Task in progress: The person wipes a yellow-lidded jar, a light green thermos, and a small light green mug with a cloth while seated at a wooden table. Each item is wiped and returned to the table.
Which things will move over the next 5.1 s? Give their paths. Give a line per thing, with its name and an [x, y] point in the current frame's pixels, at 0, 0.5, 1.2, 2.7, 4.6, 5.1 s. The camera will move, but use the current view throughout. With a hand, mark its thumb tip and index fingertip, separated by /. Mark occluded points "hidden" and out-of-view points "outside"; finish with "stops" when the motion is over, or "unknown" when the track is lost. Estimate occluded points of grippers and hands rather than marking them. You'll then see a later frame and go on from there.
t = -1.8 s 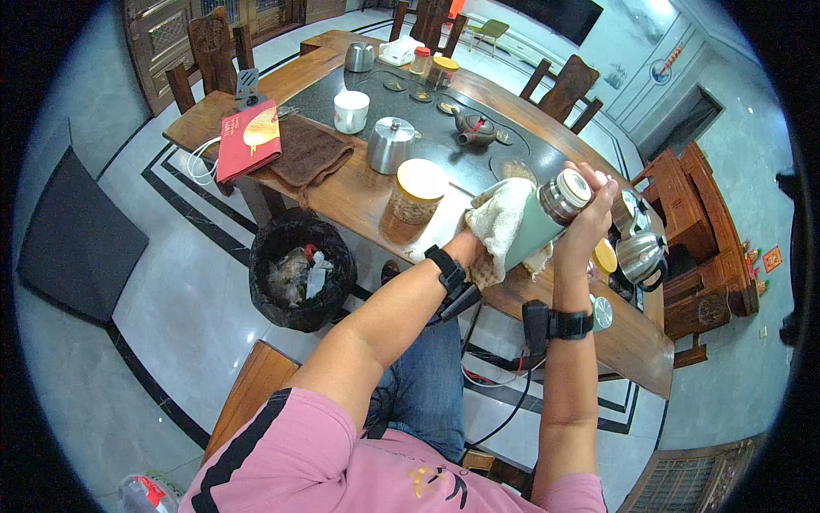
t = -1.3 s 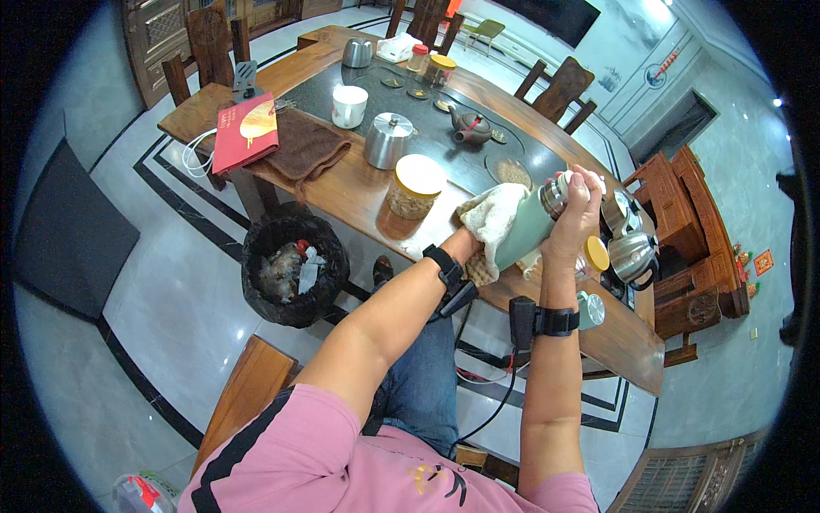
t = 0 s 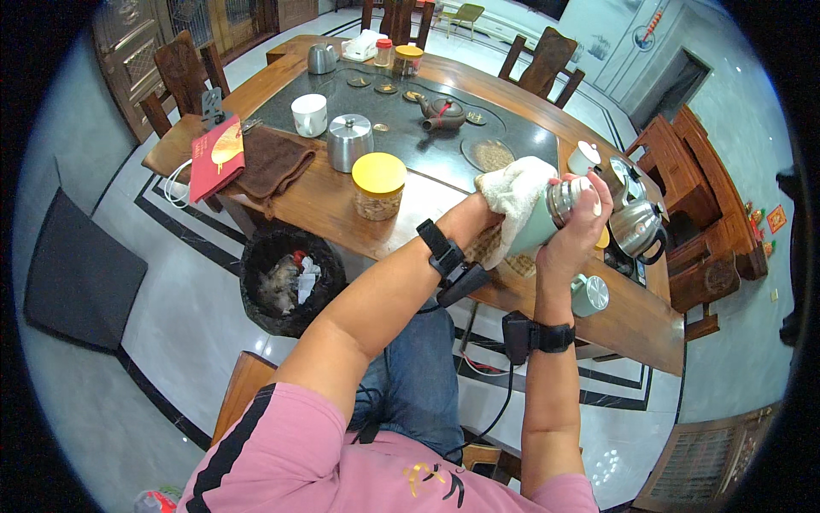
light green thermos: [536, 218] [550, 244] [550, 269] [523, 281] [542, 309] [544, 314]
white cloth with checkered trim: [512, 199] [478, 262] [457, 304] [448, 325] [447, 354] [462, 346]
left hand: [555, 190]/[560, 192] [491, 283]/[507, 257] [477, 322]/[499, 287] [444, 317]/[465, 297] [449, 344]/[477, 342] [470, 332]/[499, 323]
right hand: [589, 189]/[590, 176] [610, 201]/[600, 195] [617, 200]/[592, 187] [570, 226]/[547, 212] [619, 240]/[581, 218] [616, 242]/[571, 222]

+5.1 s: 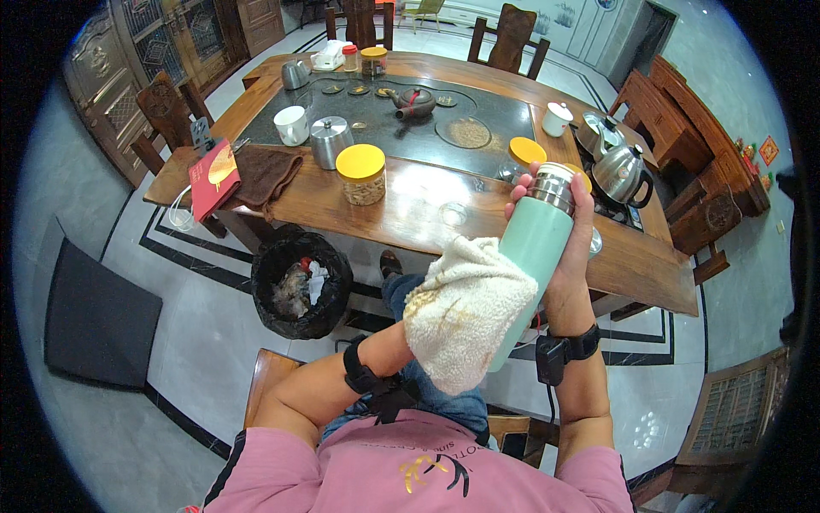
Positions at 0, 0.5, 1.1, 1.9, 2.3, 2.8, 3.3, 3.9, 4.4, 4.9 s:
light green thermos: [530, 256] [511, 233] [519, 247] [535, 218] [514, 226] [489, 205] [500, 236] [520, 198] [513, 217] [536, 221]
white cloth with checkered trim: [465, 309] [460, 257] [434, 333] [457, 288] [451, 298] [431, 274] [440, 316] [460, 247] [461, 282] [444, 301]
left hand: [470, 294]/[498, 282] [501, 246]/[506, 204] [466, 326]/[481, 293] [471, 303]/[482, 254] [464, 298]/[482, 263] [454, 277]/[457, 235] [466, 323]/[475, 296] [480, 244]/[493, 212] [490, 305]/[508, 274] [464, 313]/[473, 273]
right hand: [583, 175]/[537, 166] [521, 195]/[529, 176] [576, 160]/[531, 164] [596, 168]/[543, 165] [554, 166]/[514, 177] [493, 187]/[500, 185] [530, 169]/[502, 185] [516, 196]/[522, 182] [555, 179]/[511, 183] [606, 161]/[540, 160]

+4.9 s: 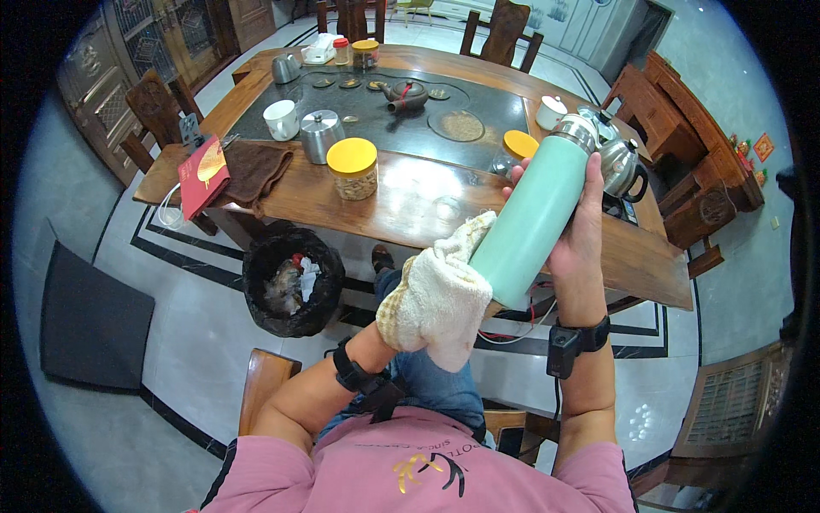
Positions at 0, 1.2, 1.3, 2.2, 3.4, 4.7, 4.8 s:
light green thermos: [533, 215] [516, 211] [513, 211] [501, 219] [496, 215] [508, 209] [508, 207]
white cloth with checkered trim: [438, 298] [456, 270] [456, 271] [434, 294] [438, 295] [437, 316] [438, 315]
left hand: [459, 310]/[468, 268] [487, 283]/[497, 234] [482, 282]/[496, 237] [451, 307]/[461, 268] [461, 316]/[470, 268] [470, 335]/[473, 289] [470, 333]/[472, 288]
right hand: [604, 156]/[537, 154] [541, 183]/[511, 178] [540, 180]/[511, 179] [540, 161]/[519, 170] [530, 156]/[506, 166] [561, 146]/[530, 153] [557, 144]/[529, 153]

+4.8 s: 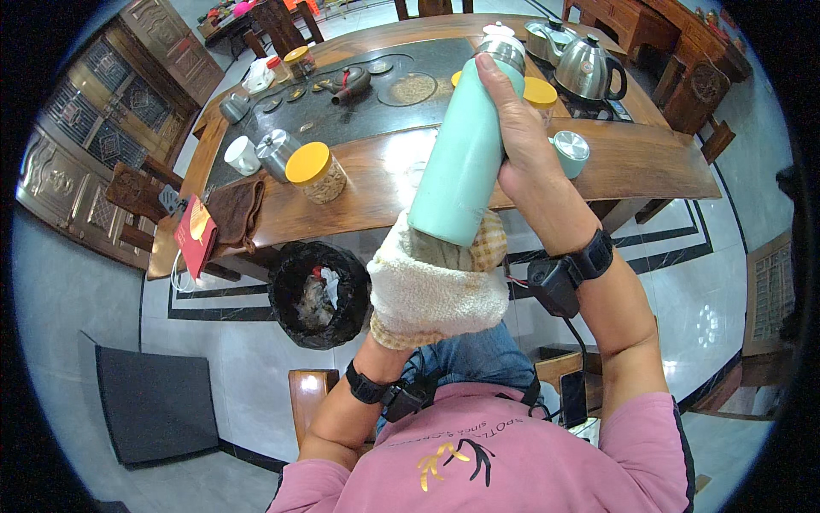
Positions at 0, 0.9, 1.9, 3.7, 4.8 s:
light green thermos: [465, 151] [447, 145] [572, 45] [499, 138] [497, 174]
white cloth with checkered trim: [436, 287] [423, 271] [528, 184] [456, 243] [470, 274]
left hand: [476, 295]/[462, 248] [460, 222]/[460, 210] [588, 204]/[563, 142] [490, 246]/[494, 200] [508, 277]/[512, 230]
right hand: [481, 64]/[470, 87] [441, 99]/[450, 81] outside [561, 75]/[477, 80] [550, 114]/[488, 117]

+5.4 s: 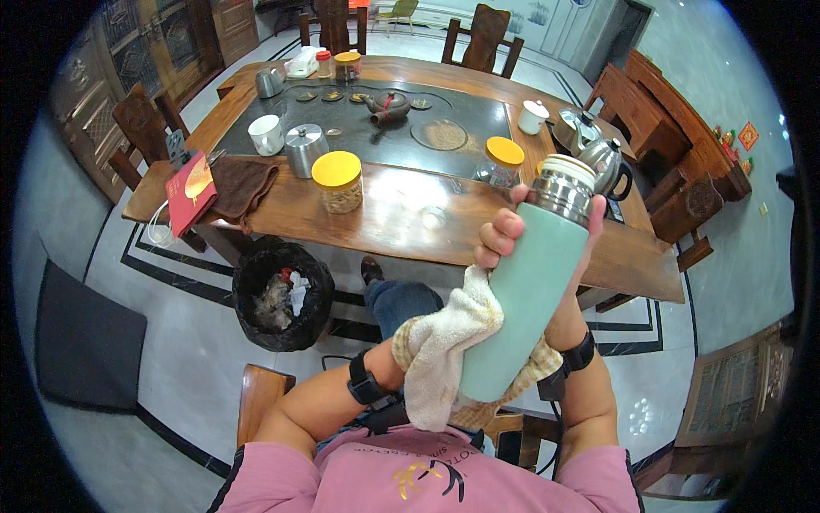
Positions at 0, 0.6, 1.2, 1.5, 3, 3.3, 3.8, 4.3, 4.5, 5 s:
light green thermos: [527, 285] [533, 229] [536, 264] [521, 238] [523, 268] [502, 229] [502, 229] [515, 249] [513, 247] [502, 232]
white cloth with checkered trim: [448, 346] [472, 292] [474, 343] [496, 310] [446, 353] [455, 332] [456, 318] [423, 287] [430, 307] [480, 263]
left hand: [452, 289]/[480, 275] [521, 281]/[501, 197] [502, 346]/[511, 259] [518, 292]/[501, 223] [463, 350]/[471, 335] [491, 317]/[466, 248] [463, 299]/[470, 267] [415, 277]/[443, 263] [433, 269]/[443, 260] [486, 248]/[474, 219]
right hand: [603, 198]/[524, 186] [590, 178]/[552, 168] [601, 196]/[532, 178] [584, 211]/[517, 183] [587, 171]/[528, 164] [560, 202]/[484, 209] [554, 203]/[483, 210] [569, 217]/[505, 212] [560, 213]/[501, 216] [501, 261]/[495, 227]

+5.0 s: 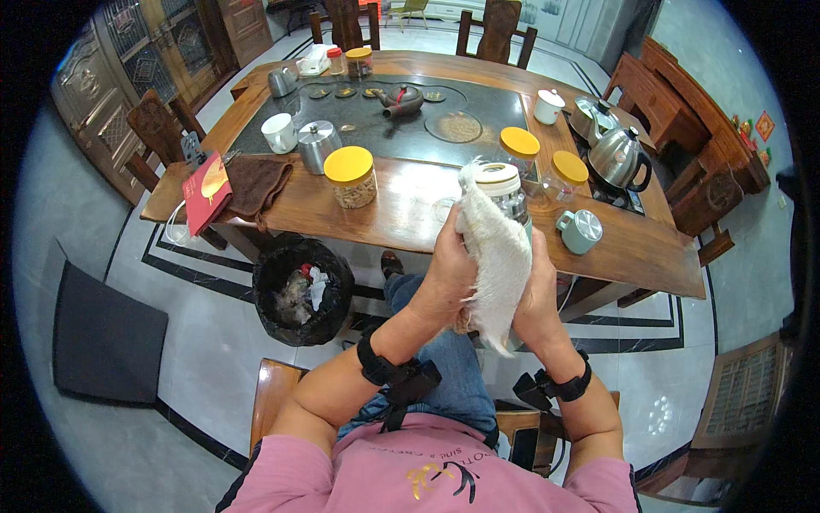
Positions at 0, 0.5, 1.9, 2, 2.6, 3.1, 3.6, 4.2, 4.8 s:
light green thermos: [515, 224] [498, 305] [456, 298] [446, 287] [449, 341] [481, 303] [485, 326] [510, 330] [503, 305]
white cloth with checkered trim: [493, 256] [434, 260] [416, 191] [400, 204] [404, 229] [440, 257] [386, 250] [430, 286] [423, 287]
left hand: [499, 241]/[487, 211] [466, 283]/[480, 251] [417, 264]/[427, 236] [387, 233]/[408, 211] [407, 190]/[455, 150] [449, 218]/[414, 130] [416, 196]/[456, 166] [460, 245]/[498, 223] [448, 238]/[477, 208]
right hand: [512, 255]/[509, 220] [550, 247]/[446, 295] [520, 356]/[420, 340] [491, 349]/[456, 270] [518, 357]/[411, 391] [474, 339]/[459, 286] [535, 326]/[447, 347] [534, 333]/[492, 303] [514, 342]/[494, 291]

